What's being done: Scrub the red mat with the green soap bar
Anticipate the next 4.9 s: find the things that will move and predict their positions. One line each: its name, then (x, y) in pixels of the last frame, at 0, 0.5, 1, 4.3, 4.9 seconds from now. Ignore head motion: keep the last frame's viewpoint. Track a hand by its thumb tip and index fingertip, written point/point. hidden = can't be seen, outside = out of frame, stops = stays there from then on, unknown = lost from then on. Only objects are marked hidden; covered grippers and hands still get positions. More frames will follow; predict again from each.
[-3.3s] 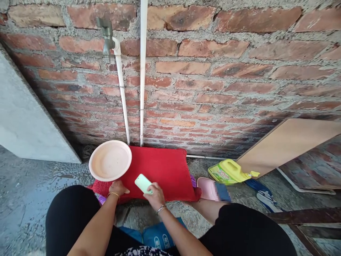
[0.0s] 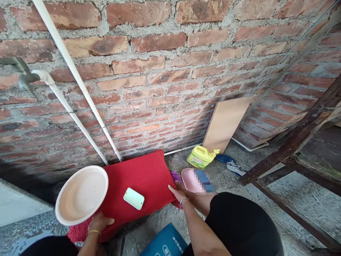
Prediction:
light green soap bar: (134, 198) (134, 198) (134, 198) (157, 178) (137, 180)

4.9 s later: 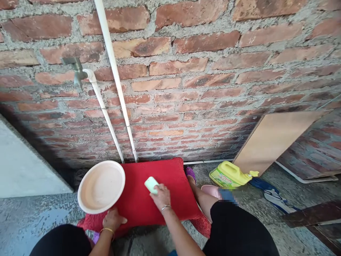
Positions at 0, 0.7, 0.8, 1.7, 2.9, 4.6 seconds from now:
light green soap bar: (152, 186) (159, 180) (175, 180) (155, 176) (157, 169) hidden
right hand: (153, 195)/(155, 190) (157, 187)/(160, 185) (171, 184)/(175, 184) (147, 180)/(150, 178) (150, 172)/(155, 171) unknown

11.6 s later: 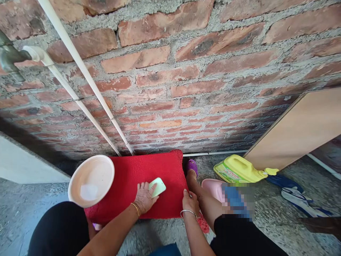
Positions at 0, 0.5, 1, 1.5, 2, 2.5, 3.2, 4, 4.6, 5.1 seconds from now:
light green soap bar: (157, 188) (154, 182) (139, 216) (131, 241) (129, 202) (142, 199) (162, 194) (171, 191) (162, 189) (173, 188)
left hand: (157, 196)/(155, 183) (155, 190)/(152, 179) (134, 230)/(138, 213) (128, 252)/(130, 238) (110, 214)/(108, 205) (113, 212)/(108, 203) (114, 210)/(108, 203) stops
right hand: (187, 189)/(189, 192) (187, 189)/(189, 192) (160, 192)/(162, 185) outside/(130, 239) (127, 213)/(132, 206) (141, 208)/(146, 205) (158, 202)/(164, 200) (165, 196)/(171, 198) (158, 197)/(163, 195) (168, 193)/(174, 193)

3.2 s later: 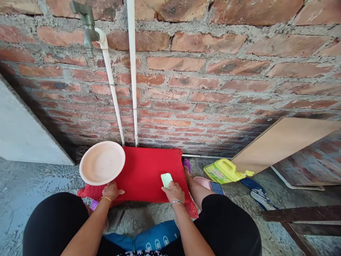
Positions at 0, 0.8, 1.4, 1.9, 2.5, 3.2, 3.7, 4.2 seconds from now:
light green soap bar: (167, 181) (175, 179) (168, 177) (177, 177) (174, 173) (188, 173) (188, 169) hidden
right hand: (163, 187)/(168, 186) (170, 183)/(174, 185) (164, 183)/(168, 182) (173, 180)/(177, 181) (170, 178)/(174, 177) (181, 174)/(184, 176) (183, 170)/(186, 172) unknown

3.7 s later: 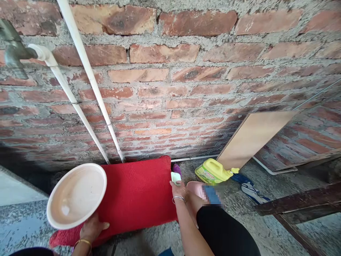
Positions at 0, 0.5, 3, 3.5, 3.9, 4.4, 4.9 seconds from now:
light green soap bar: (176, 179) hidden (126, 176) (116, 185) (126, 175) (137, 164) (123, 174)

